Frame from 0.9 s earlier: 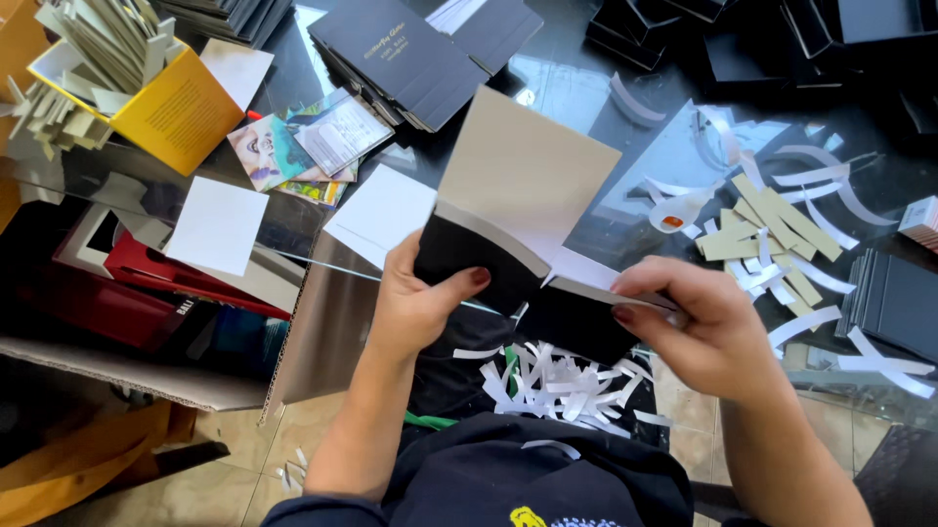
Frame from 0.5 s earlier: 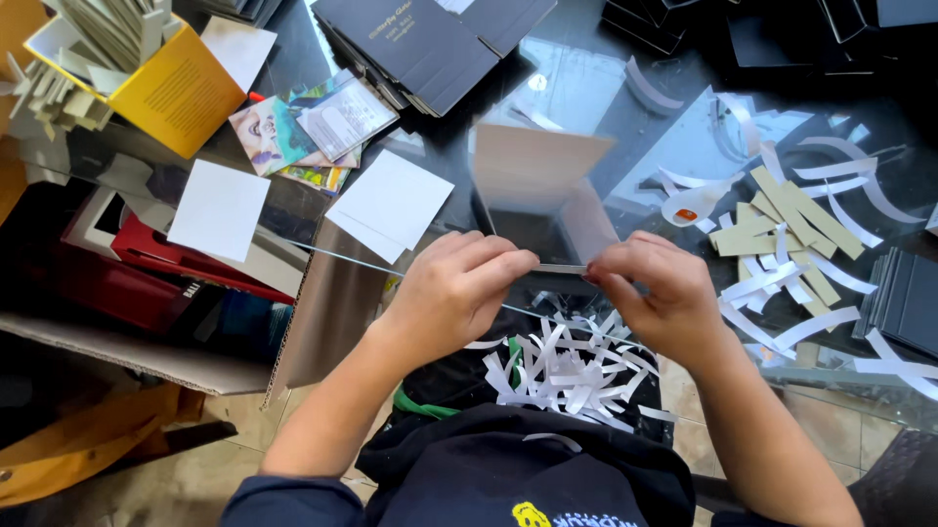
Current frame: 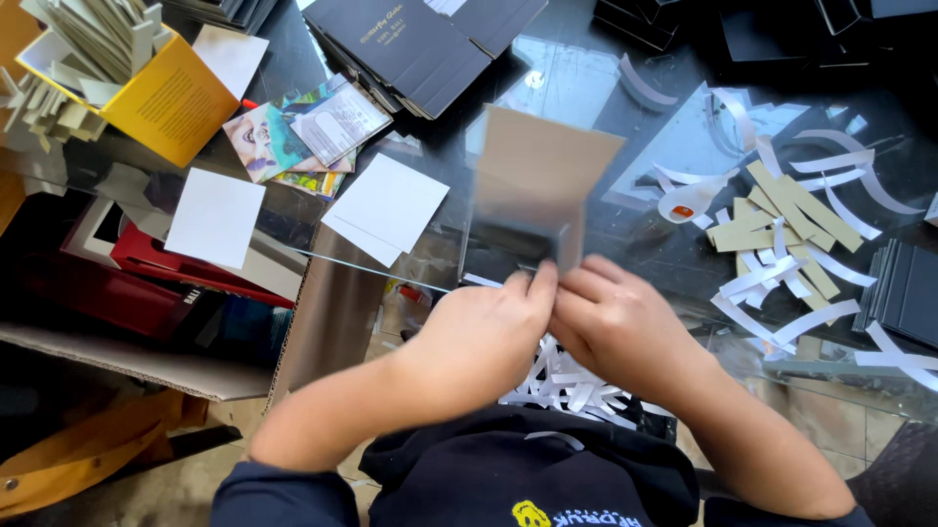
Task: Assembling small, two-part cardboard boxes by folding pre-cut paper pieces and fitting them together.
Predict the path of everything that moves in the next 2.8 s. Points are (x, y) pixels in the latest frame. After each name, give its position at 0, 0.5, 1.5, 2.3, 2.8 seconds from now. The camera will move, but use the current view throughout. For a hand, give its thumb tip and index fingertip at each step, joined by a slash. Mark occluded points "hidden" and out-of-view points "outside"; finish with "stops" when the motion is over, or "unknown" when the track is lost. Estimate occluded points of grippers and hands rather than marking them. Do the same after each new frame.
black and white folded cardboard box: (531, 212) (559, 223) (532, 249) (534, 219) (539, 219)
left hand: (523, 320)/(537, 281) (521, 304)/(507, 284) (463, 299)/(496, 294) (486, 259)/(509, 245) (509, 278)/(526, 262)
right hand: (552, 306)/(563, 317) (601, 279)/(582, 275) (595, 306)/(574, 276) (572, 269)/(557, 259) (563, 272)/(572, 280)

